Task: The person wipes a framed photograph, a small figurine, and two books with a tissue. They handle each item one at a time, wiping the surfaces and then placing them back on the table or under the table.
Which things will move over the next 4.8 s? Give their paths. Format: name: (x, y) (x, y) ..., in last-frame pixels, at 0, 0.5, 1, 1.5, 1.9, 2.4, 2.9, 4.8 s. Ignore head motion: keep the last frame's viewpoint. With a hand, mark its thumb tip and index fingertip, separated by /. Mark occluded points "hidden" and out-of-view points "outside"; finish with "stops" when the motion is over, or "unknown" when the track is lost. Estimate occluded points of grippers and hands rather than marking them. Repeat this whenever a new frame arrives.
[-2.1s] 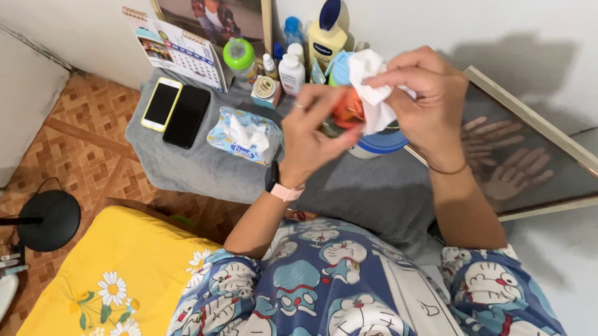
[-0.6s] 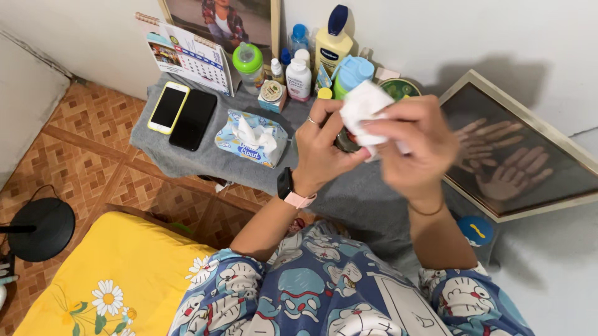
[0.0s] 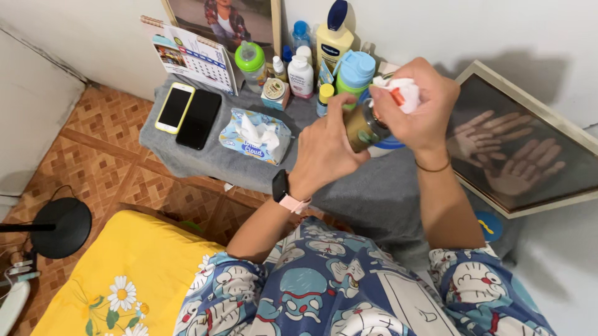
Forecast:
white tissue: (397, 91) (571, 74) (567, 123) (453, 65) (399, 93) (459, 81) (474, 132) hidden
green-gold spray bottle: (363, 127) (410, 317) (420, 298) (367, 135) (359, 182) (358, 317) (405, 186) (414, 66)
copper bottle cap: (392, 101) (485, 134) (579, 168) (455, 106) (424, 115) (473, 119) (496, 182) hidden
left hand: (364, 153)/(349, 99) outside/(408, 279) (391, 310)/(415, 239) (369, 166)/(348, 112) (367, 209)/(394, 163) (370, 265)/(412, 211) (388, 219)/(392, 153) (294, 170)/(293, 157)
right hand: (382, 94)/(399, 93) outside/(595, 103) (578, 154)/(562, 136) (493, 70)/(484, 71) (451, 76)/(432, 77) (484, 83)/(471, 76) (459, 146)/(453, 134) (422, 39)/(427, 41)

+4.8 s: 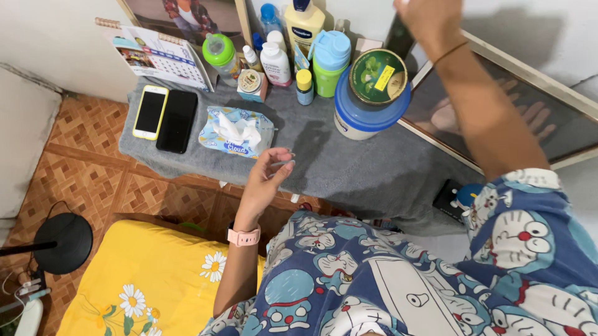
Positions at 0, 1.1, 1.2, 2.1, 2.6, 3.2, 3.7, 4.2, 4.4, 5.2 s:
white tissue: hidden (374, 72) (371, 78) (482, 27) (566, 83) (504, 59) (488, 50) (505, 62) (486, 42) outside
green-gold spray bottle: (400, 37) (407, 58) (407, 58) hidden hidden hidden hidden hidden hidden hidden
framed photo of hands: (509, 107) (509, 107) (509, 107) (526, 124) (513, 118) (505, 119) (500, 119) (503, 121) (513, 124) (505, 119)
left hand: (291, 166)/(287, 153) (333, 163)/(330, 150) (338, 160)/(336, 146) (454, 60)/(479, 14) (443, 62)/(462, 26) (434, 62)/(450, 29) (434, 62)/(452, 25) (437, 65)/(453, 33) (440, 62)/(455, 31) (439, 58)/(449, 29)
right hand: (406, 6)/(411, 8) (369, 101)/(372, 80) (364, 110)/(370, 85) (472, 60)/(478, 32) (552, 112)/(559, 88) (523, 72)/(501, 62) (513, 61)/(488, 54) (518, 87)/(504, 65) (485, 77)/(485, 51) outside

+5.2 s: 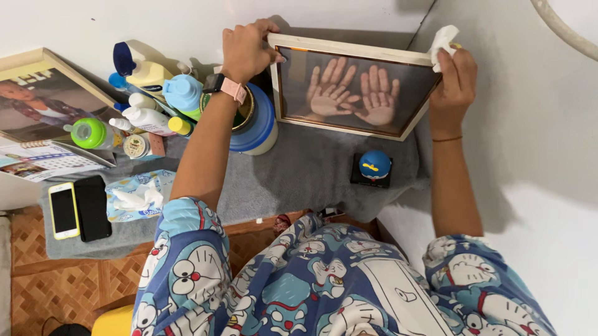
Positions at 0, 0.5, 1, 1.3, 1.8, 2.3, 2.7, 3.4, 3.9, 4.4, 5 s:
white tissue: (443, 45) (462, 53) (436, 108) (421, 124) (399, 79) (286, 81) (295, 74) (313, 81) (346, 68) (383, 89) (403, 65)
framed photo of hands: (353, 90) (352, 90) (359, 88) (358, 88) (357, 88) (353, 89) (353, 87) (359, 87) (362, 87) (358, 88) (362, 81)
left hand: (282, 59)/(275, 32) (283, 60)/(275, 33) (286, 56)/(279, 30) (288, 56)/(281, 32) (282, 33)/(283, 26) (275, 35)/(283, 29) (278, 39)/(283, 33) (281, 37)/(291, 32) (279, 34)/(288, 28) (326, 44)/(333, 28) (357, 38)/(361, 31)
right hand: (445, 66)/(443, 53) (459, 75)/(472, 59) (434, 111)/(438, 105) (420, 131)/(421, 126) (401, 99)/(400, 80) (292, 89)/(282, 80) (308, 86)/(302, 80) (324, 97)/(315, 85) (356, 87)/(350, 74) (385, 103)/(381, 93) (405, 77)/(402, 64)

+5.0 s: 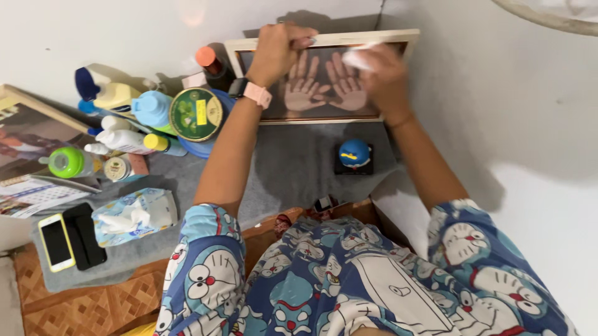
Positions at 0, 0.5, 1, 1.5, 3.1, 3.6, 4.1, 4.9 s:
white tissue: (360, 58) (381, 52) (376, 109) (408, 100) hidden hidden (428, 44) (392, 141)
framed photo of hands: (322, 79) (324, 82) (330, 81) (349, 81) (338, 79) (328, 68) (326, 80) (311, 123)
left hand: (310, 39)/(313, 31) (309, 39)/(312, 31) (317, 35)/(312, 38) (339, 33)/(328, 35) (247, 164)/(247, 150) (276, 53)/(271, 50) unknown
right hand: (365, 69)/(359, 57) (382, 66)/(380, 51) (380, 114)/(377, 108) (404, 102)/(410, 97) (310, 40)/(310, 39) unknown

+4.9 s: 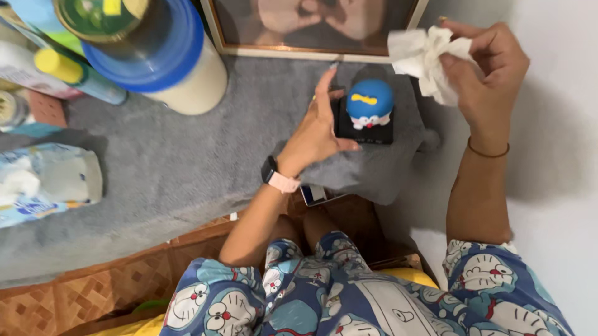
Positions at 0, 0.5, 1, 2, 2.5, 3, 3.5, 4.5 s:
white tissue: (430, 61) (377, 79) (377, 55) (404, 74) (367, 68) (418, 54) (350, 72) (339, 74)
Doraemon figurine on black base: (368, 108) (366, 106) (371, 97) (365, 94) (369, 99) (372, 88) (369, 99) (366, 115)
left hand: (357, 150)/(329, 68) (354, 142)/(317, 64) (358, 139)/(323, 62) (355, 138)/(323, 63) (355, 140)/(327, 66) (354, 138)/(327, 64) (356, 136)/(329, 63) (358, 134)/(334, 66)
right hand: (449, 60)/(467, 58) (382, 72)/(377, 60) (379, 60)/(371, 65) (403, 75)/(401, 72) (375, 70)/(358, 70) (422, 55)/(416, 60) (355, 84)/(358, 73) (352, 81)/(357, 63)

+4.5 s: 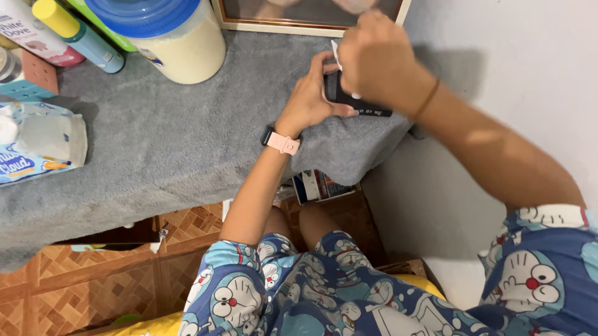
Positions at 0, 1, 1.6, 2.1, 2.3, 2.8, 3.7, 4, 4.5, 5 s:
white tissue: (337, 56) (405, 16) (365, 67) (377, 32) (401, 43) (386, 55) (371, 36) (351, 49) (342, 83) (391, 74)
Doraemon figurine on black base: (360, 101) (368, 73) (361, 71) (368, 74) (369, 73) (360, 76) (368, 73) (355, 78) (371, 60) (367, 63)
right hand: (350, 62)/(354, 46) (405, 32)/(400, 37) (375, 77)/(373, 65) (393, 37)/(383, 49) (406, 52)/(401, 56) (375, 75)/(385, 58) (393, 40)/(381, 44) (375, 67)/(378, 50) (360, 99)/(353, 87) (390, 85)/(396, 81)

